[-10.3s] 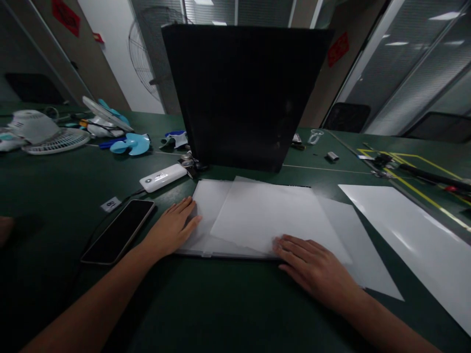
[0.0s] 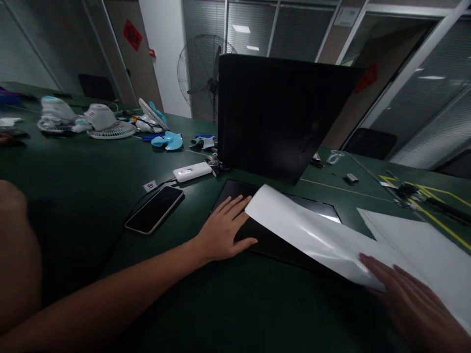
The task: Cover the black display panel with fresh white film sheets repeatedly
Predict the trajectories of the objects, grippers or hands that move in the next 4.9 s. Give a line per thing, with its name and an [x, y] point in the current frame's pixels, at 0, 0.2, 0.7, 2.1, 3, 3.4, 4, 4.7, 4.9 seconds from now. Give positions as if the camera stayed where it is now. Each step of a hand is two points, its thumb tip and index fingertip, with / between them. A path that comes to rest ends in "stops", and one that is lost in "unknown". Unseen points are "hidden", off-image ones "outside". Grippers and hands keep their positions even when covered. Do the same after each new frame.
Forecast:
translucent white film sheet: [431, 257] [431, 257] [431, 257] [314, 225] [290, 223] [284, 219] stops
left hand: [255, 241]/[254, 211] [225, 203]/[222, 206] [227, 232]/[235, 212] [224, 241]/[231, 210] [227, 246]/[238, 216] [224, 242]/[235, 220] [222, 241]/[229, 221] [223, 233]/[229, 222] [223, 233]/[231, 217]

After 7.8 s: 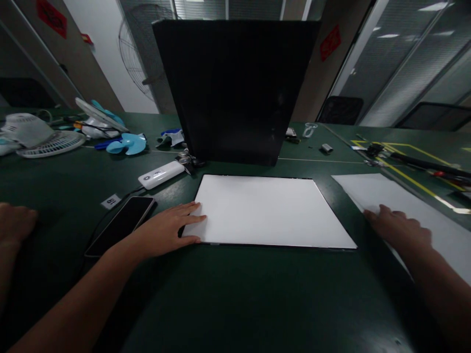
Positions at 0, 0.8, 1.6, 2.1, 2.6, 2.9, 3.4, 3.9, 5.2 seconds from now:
translucent white film sheet: [408, 218] [340, 207] [285, 212] [267, 213] [263, 212] stops
right hand: [366, 208]/[380, 208] [324, 224]/[321, 219] [320, 217]/[319, 213] [308, 225]/[303, 208] [321, 216]/[322, 210] [318, 218]/[317, 207] [317, 218]/[316, 204] [316, 219]/[316, 202] [359, 202]/[382, 188]

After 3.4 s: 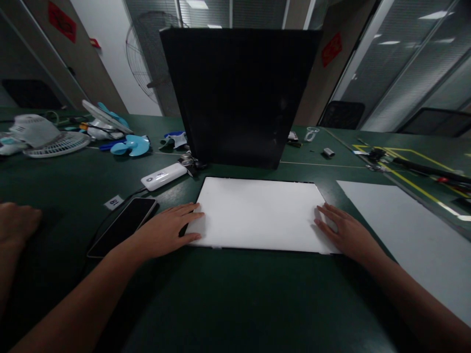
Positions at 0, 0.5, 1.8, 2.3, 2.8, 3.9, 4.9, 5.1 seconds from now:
translucent white film sheet: [414, 231] [414, 231] [414, 231] [413, 231] [412, 231] [344, 239] [292, 236] [287, 235]
right hand: [319, 223]/[317, 208] [318, 223]/[318, 207] [362, 207]/[384, 194] unknown

